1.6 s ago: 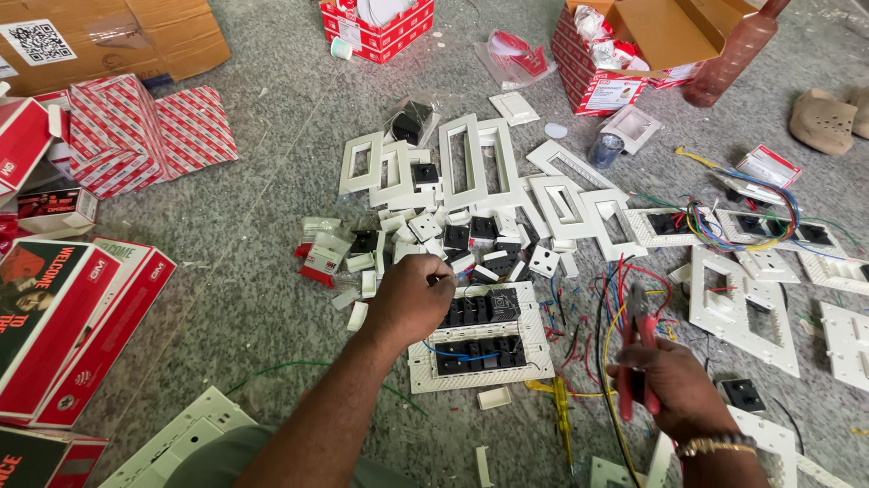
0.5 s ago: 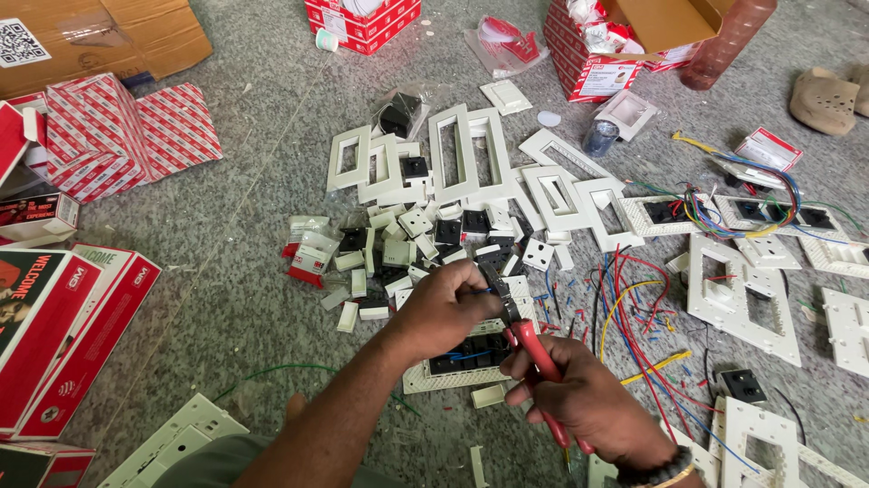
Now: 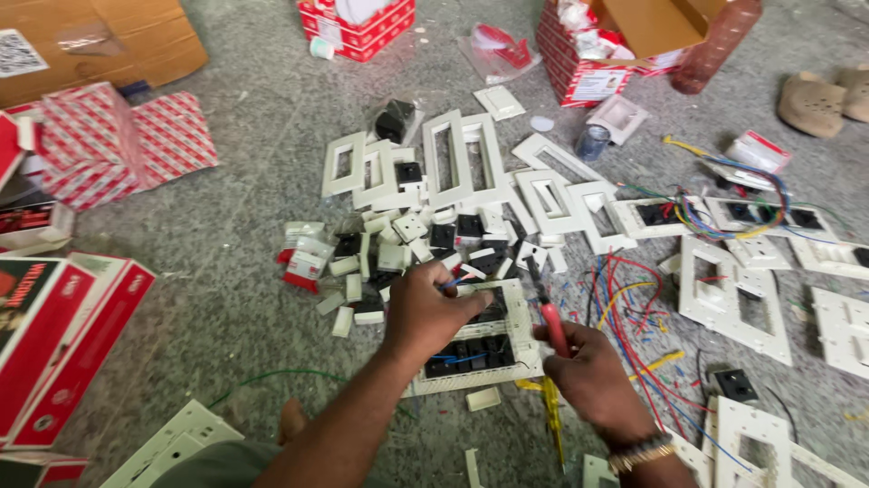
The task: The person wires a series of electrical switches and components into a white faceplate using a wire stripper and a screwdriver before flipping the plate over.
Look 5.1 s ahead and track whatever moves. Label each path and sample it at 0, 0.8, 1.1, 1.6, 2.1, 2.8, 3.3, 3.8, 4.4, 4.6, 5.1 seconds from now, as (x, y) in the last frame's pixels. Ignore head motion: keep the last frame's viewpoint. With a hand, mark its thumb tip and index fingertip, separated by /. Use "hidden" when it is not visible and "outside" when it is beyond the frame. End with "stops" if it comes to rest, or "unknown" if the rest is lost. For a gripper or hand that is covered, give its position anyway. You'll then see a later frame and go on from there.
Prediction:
red-handled pliers: (551, 320) (592, 353) stops
yellow screwdriver: (553, 411) (553, 411) (553, 411) (553, 411) (553, 411) (553, 411) (553, 411) (553, 411) (553, 411) (558, 450) (454, 358)
short blue wire: (452, 283) (519, 332) (514, 325) (515, 330) (512, 326) (520, 334) (523, 334) (357, 346) (361, 360) stops
left hand: (488, 295)/(453, 299) (512, 337)/(513, 352) (504, 330)/(494, 331) (514, 343)/(498, 338) (518, 338)/(493, 330) (522, 342)/(503, 342) (530, 351)/(515, 348) (453, 338)/(458, 340) (439, 357)/(436, 340) (437, 355)/(436, 341) (438, 356)/(444, 349)
right hand: (555, 365)/(547, 345) (535, 338)/(531, 337) (541, 330)/(532, 336) (541, 330)/(532, 342) (533, 330)/(529, 321) (553, 326)/(538, 330) (539, 324)/(533, 334) (541, 347)/(551, 364) (552, 378)/(563, 369) (558, 375)/(564, 370) (510, 326)/(506, 298)

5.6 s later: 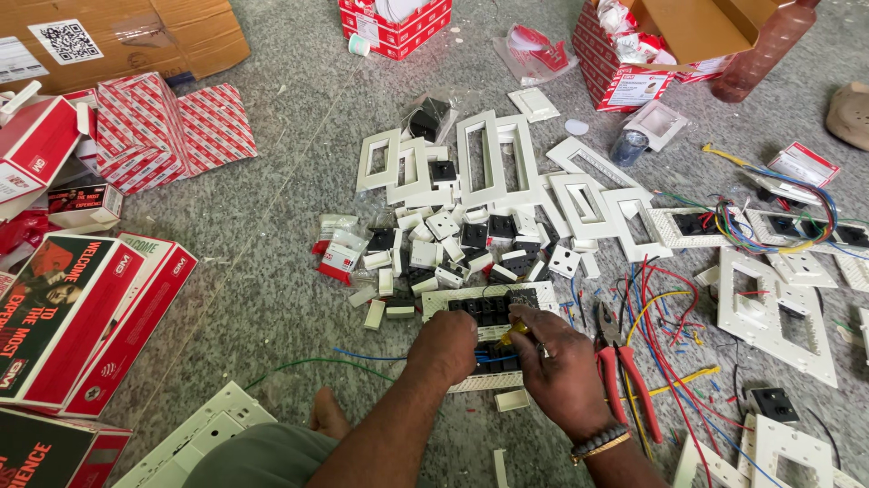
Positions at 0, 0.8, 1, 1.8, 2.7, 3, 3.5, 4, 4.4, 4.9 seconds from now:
yellow screwdriver: (516, 335) (555, 324) (555, 321) (544, 305) (518, 343) (506, 339) (510, 346) (500, 350) (490, 346) (489, 345)
right hand: (513, 336)/(513, 308) (502, 339)/(498, 312) (499, 341)/(495, 318) (493, 326)/(498, 331) (518, 340)/(503, 304) (516, 341)/(504, 309) (513, 345)/(499, 311) (513, 348)/(500, 314) (515, 345)/(500, 308) (516, 342)/(504, 304)

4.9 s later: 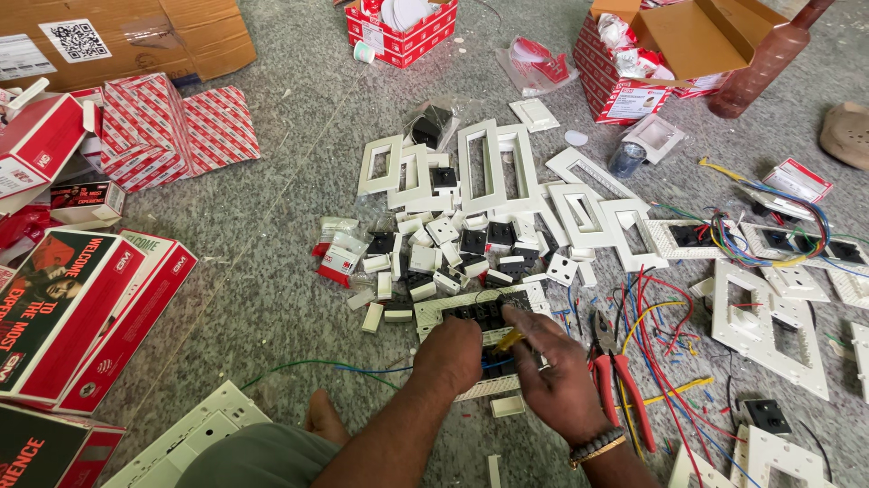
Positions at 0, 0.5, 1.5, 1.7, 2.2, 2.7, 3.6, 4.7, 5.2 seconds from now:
yellow screwdriver: (511, 339) (509, 339) (499, 343) (495, 347) (491, 343) (493, 339) (495, 340) (506, 332) (549, 366)
short blue wire: (388, 370) (390, 372) (390, 372) (389, 370) (389, 366) (389, 372) (389, 371) (391, 373) (465, 364)
left hand: (468, 361)/(469, 352) (467, 361)/(469, 352) (476, 358)/(470, 353) (475, 359)/(465, 347) (473, 359)/(465, 349) (475, 362)/(465, 350) (472, 359)/(463, 349) (475, 359)/(465, 347) (434, 353)/(435, 348)
right hand: (517, 348)/(506, 309) (514, 347)/(504, 309) (506, 349)/(498, 316) (498, 351)/(494, 319) (503, 346)/(496, 319) (496, 348)/(490, 317) (500, 352)/(492, 325) (486, 334)/(519, 348) (529, 364)/(543, 354)

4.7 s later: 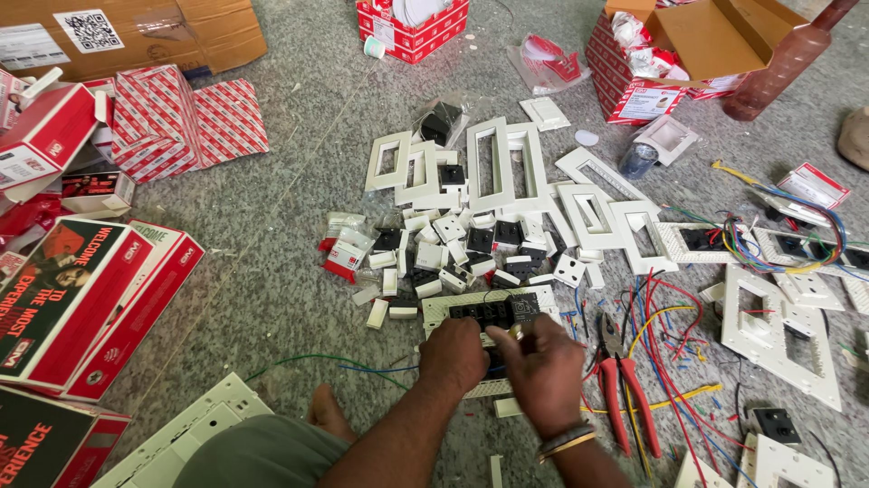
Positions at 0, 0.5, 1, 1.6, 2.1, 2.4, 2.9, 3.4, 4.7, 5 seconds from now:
red-handled pliers: (621, 371) (621, 371) (621, 371) (621, 371) (617, 369) (590, 376) (549, 380) (557, 376) (624, 367) (632, 376)
yellow screwdriver: (515, 332) (558, 368) (608, 410) (608, 410) (608, 410) (608, 410) (608, 410) (608, 410) (608, 410) hidden
short blue wire: (396, 370) (471, 363) (473, 363) (484, 368) (512, 299) (516, 296) (517, 327) (520, 330) (518, 339) (521, 346)
left hand: (480, 358)/(470, 346) (440, 352)/(441, 346) (453, 356)/(451, 352) (462, 364)/(466, 368) (492, 321)/(493, 327) (494, 317)/(493, 320) (507, 336)/(503, 334) (510, 338)/(508, 337) (519, 346)/(500, 330) (525, 354)/(524, 354)
right hand: (493, 333)/(526, 348) (535, 365)/(549, 355) (468, 387)/(467, 393) (490, 373)/(485, 384) (606, 386)/(629, 399) (590, 418)/(585, 413) (546, 440)/(527, 397) (546, 414)/(549, 412) (593, 381)/(600, 381) (550, 364)/(557, 335)

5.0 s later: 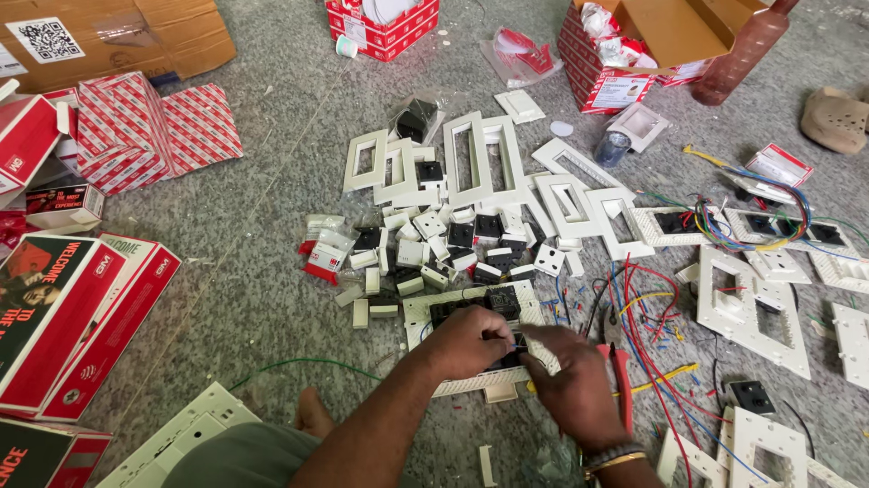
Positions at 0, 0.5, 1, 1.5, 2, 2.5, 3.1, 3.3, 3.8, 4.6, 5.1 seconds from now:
short blue wire: (504, 339) (510, 346) (510, 346) (510, 343) (509, 344) (509, 341) (510, 346) (510, 347) (496, 345) (463, 338) (465, 339)
left hand: (508, 346)/(508, 347) (503, 348)/(500, 346) (501, 351)/(498, 348) (501, 350)/(498, 347) (501, 348)/(496, 346) (500, 345)/(496, 345) (504, 354)/(501, 353) (502, 354)/(500, 354) (490, 355)/(487, 356) (430, 342)/(440, 321) (435, 346)/(439, 325)
right hand: (532, 355)/(538, 326) (520, 347)/(517, 370) (523, 343)/(524, 375) (520, 343)/(518, 377) (515, 349)/(513, 353) (521, 349)/(515, 352) (532, 344)/(520, 349) (525, 346)/(514, 353) (511, 344)/(514, 355) (569, 380)/(585, 362) (572, 379)/(581, 366)

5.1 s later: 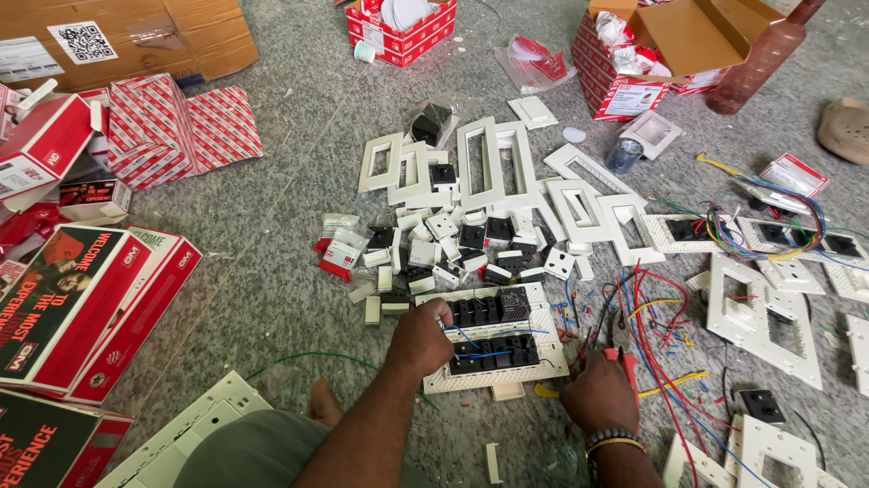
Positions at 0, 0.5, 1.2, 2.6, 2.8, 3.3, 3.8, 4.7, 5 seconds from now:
yellow screwdriver: hidden hidden (562, 353) (562, 345) (512, 349) (497, 352) (487, 360) (473, 348) (468, 346)
short blue wire: (471, 339) (475, 337) (476, 342) (481, 341) (479, 344) (476, 344) (474, 341) (542, 325) (542, 323)
left hand: (442, 345)/(446, 325) (440, 343)/(449, 323) (457, 348)/(456, 335) (465, 351)/(464, 332) (467, 353)/(465, 333) (466, 354)/(463, 337) (467, 355)/(464, 336) (471, 351)/(465, 338) (475, 354)/(462, 339)
right hand: (577, 382)/(586, 369) (573, 380)/(583, 366) (564, 362)/(559, 337) (560, 357)/(557, 329) (510, 355)/(518, 334) (496, 363)/(505, 339) (484, 367)/(488, 345) (484, 375)/(472, 341) (482, 374)/(471, 343)

